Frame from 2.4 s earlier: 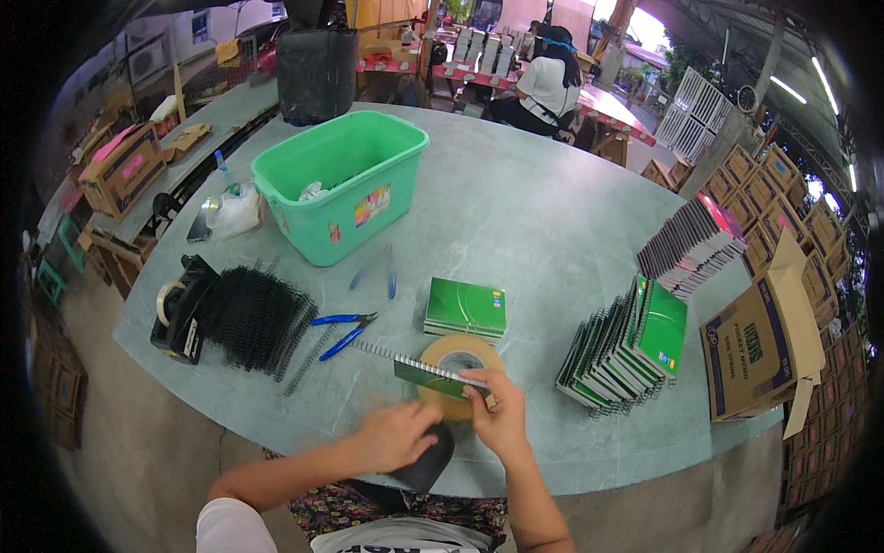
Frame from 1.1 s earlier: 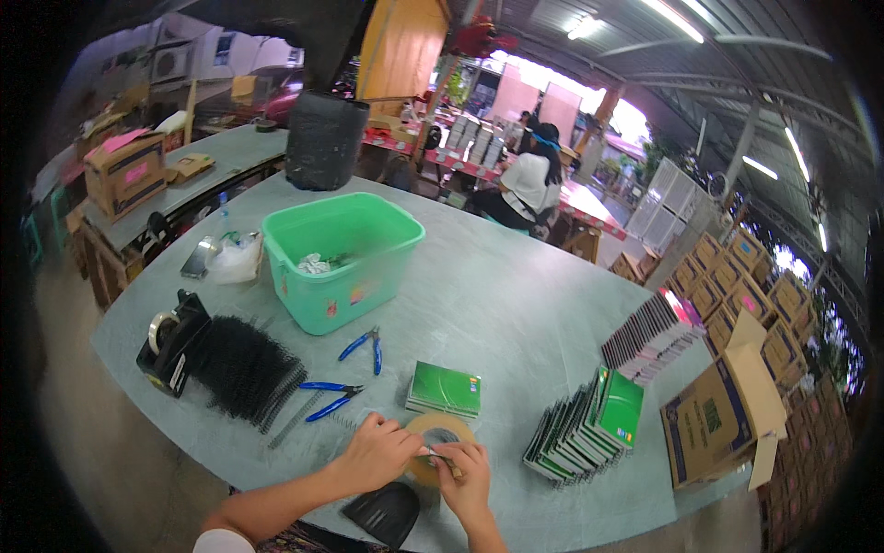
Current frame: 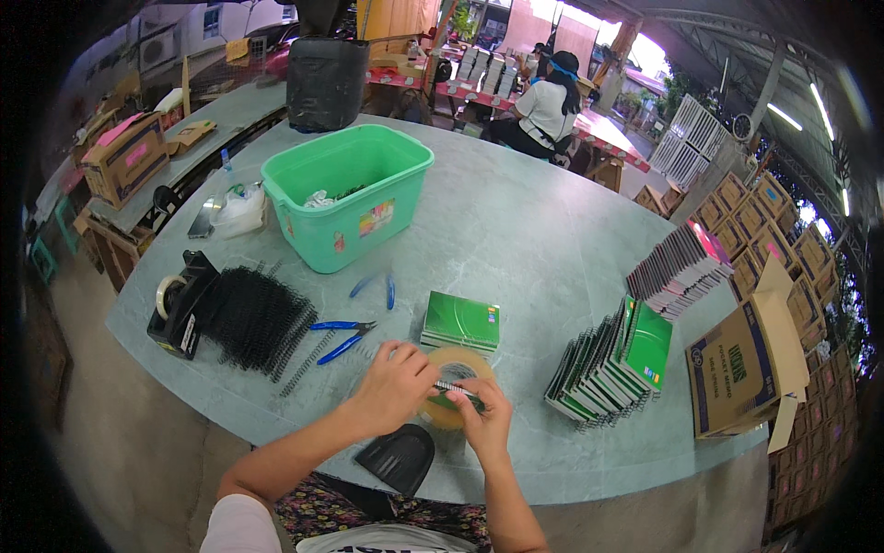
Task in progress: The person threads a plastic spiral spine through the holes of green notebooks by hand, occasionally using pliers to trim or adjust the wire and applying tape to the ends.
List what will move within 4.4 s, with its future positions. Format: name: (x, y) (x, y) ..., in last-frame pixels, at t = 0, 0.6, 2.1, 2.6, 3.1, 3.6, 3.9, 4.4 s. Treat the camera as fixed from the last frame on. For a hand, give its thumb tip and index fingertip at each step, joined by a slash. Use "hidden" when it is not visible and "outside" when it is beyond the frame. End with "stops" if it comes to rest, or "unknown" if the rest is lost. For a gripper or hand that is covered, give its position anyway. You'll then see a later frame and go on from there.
green notebook: (442, 394) (448, 397) (450, 397) (433, 385) (431, 386) (587, 362) (535, 366) (644, 336)
black spiral coil: (407, 371) (408, 374) (428, 380) (431, 375) (436, 379) (607, 348) (542, 342) (669, 359)
left hand: (435, 394)/(435, 376) (443, 394)/(440, 374) (445, 396)/(445, 381) (476, 406)/(484, 391) (480, 410)/(479, 398) (480, 386)/(470, 319) (512, 348)/(514, 322) (644, 397)/(653, 357)
right hand: (453, 396)/(462, 379) (456, 396)/(459, 382) (466, 398)/(466, 384) (465, 402)/(463, 398) (466, 405)/(462, 398) (597, 399)/(608, 378) (648, 371)/(661, 354) (680, 386)/(682, 367)

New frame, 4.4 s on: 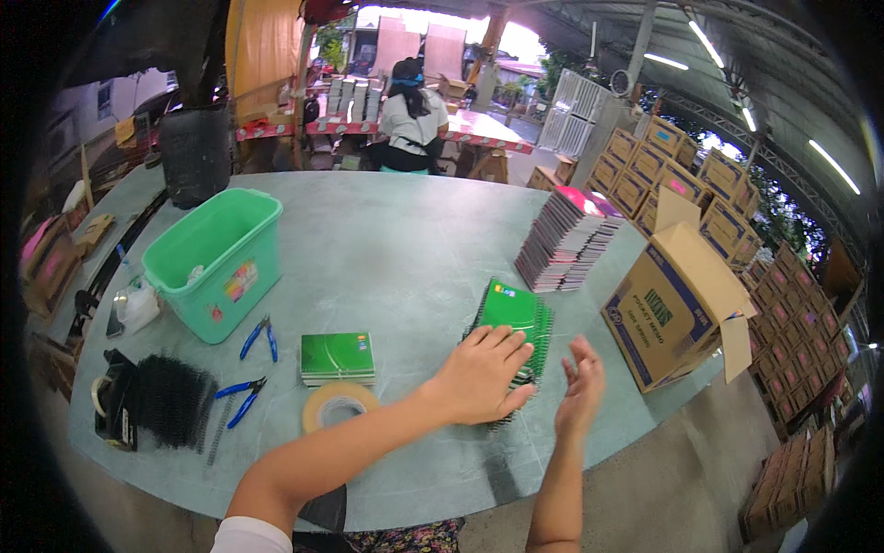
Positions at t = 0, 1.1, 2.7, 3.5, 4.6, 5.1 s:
green notebook: (337, 353) (352, 420) (348, 421) (339, 423) (349, 427) (342, 424)
black rubber pad: (326, 509) (326, 509) (326, 509) (326, 509) (299, 450) (314, 459)
black spiral coil: (220, 430) (220, 430) (274, 421) (267, 419) (293, 414) (307, 407)
left hand: (527, 383)/(525, 339) (314, 418)/(320, 407) (292, 425)/(292, 416) (278, 426)/(271, 409) (292, 444)/(294, 426) (300, 430)/(300, 409)
right hand: (576, 357)/(576, 336) (337, 411)/(328, 397) (323, 419)/(318, 409) (307, 418)/(301, 403) (354, 428)/(351, 414) (354, 433)/(349, 418)

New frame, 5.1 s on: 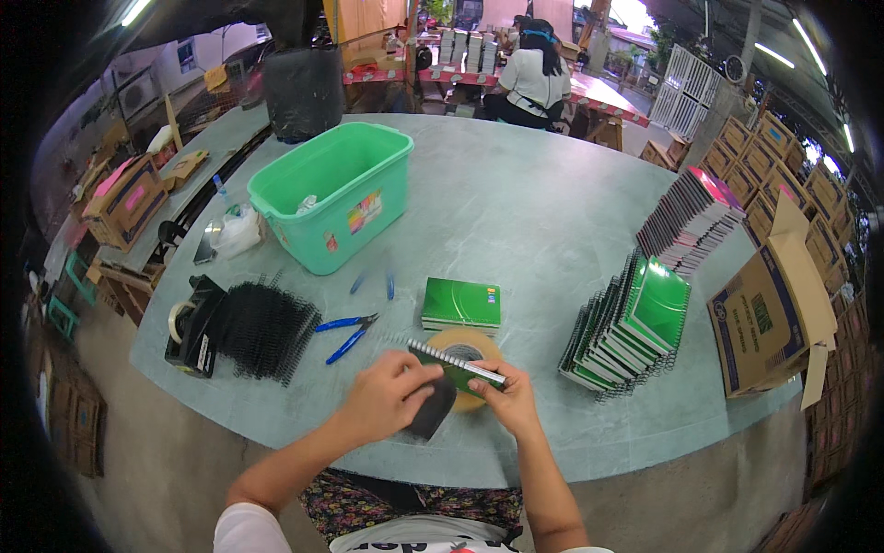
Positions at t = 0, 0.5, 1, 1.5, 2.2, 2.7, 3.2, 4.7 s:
black rubber pad: (430, 408) (429, 442) (412, 440) (412, 440) (434, 427) (452, 405) (423, 443) (423, 443)
black spiral coil: (425, 350) (408, 350) (398, 358) (396, 362) (425, 359) (419, 351) (404, 359) (426, 360)
left hand: (417, 374)/(426, 352) (438, 425)/(434, 404) (449, 378)/(451, 363) (445, 380)/(438, 370) (429, 395)/(447, 375) (446, 390)/(459, 370) (452, 380)/(456, 365) (450, 381)/(446, 363)

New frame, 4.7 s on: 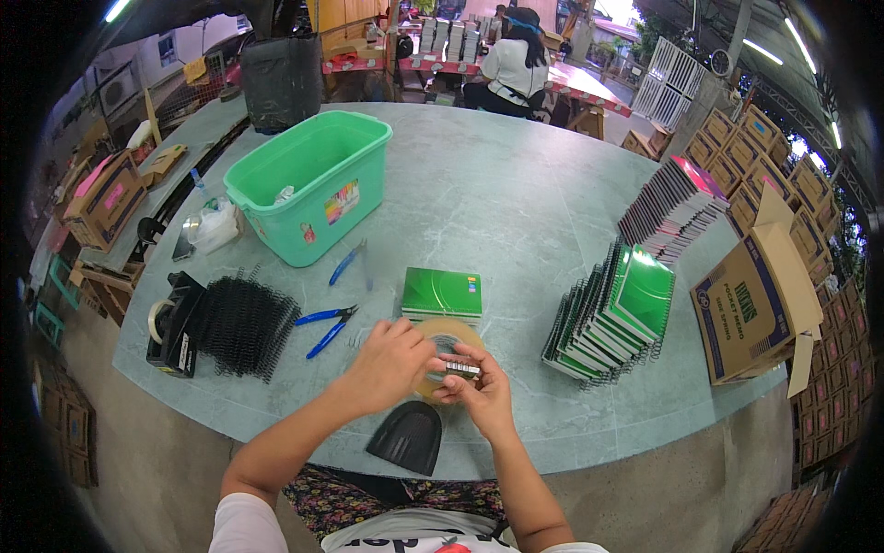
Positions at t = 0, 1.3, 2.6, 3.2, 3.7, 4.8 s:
green notebook: (439, 369) (442, 380) (644, 290) stops
green notebook: (442, 292) (442, 292) (451, 366) (436, 365) (449, 359) (452, 360)
black spiral coil: (407, 354) (416, 374) hidden hidden hidden hidden
black spiral coil: hidden hidden hidden (288, 329) (330, 374) (341, 362)
left hand: (433, 375)/(427, 356) (474, 389)/(471, 367) (376, 342)/(369, 329) (308, 340)/(302, 330) (358, 362)/(353, 352) (381, 358)/(376, 345)
right hand: (457, 371)/(449, 354) (475, 382)/(470, 362) (449, 368)/(450, 356) (431, 365)/(433, 354) (421, 356)/(416, 345) (409, 355)/(410, 341)

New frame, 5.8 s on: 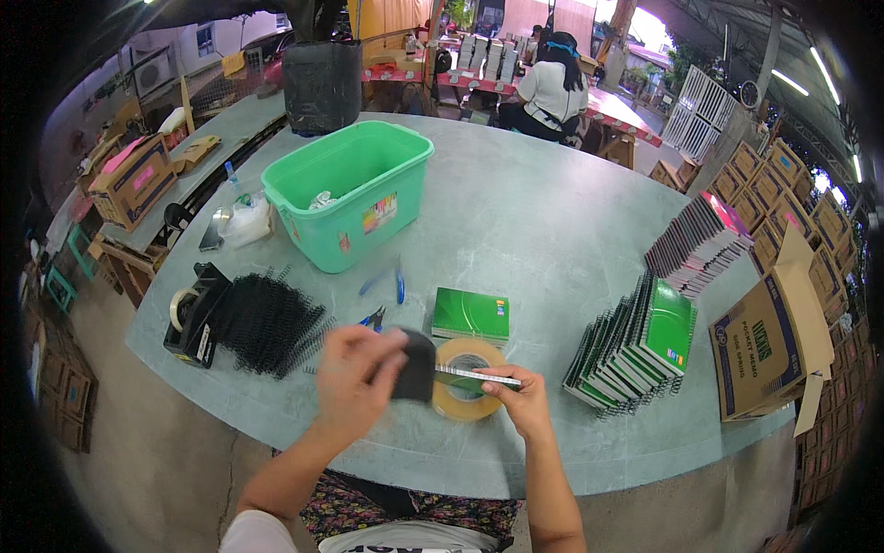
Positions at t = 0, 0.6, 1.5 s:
black rubber pad: (406, 365) (444, 366) (435, 453)
black spiral coil: (403, 364) (422, 366) (428, 362)
left hand: (412, 379)/(422, 359) (439, 373)/(443, 350) (469, 394)/(475, 377)

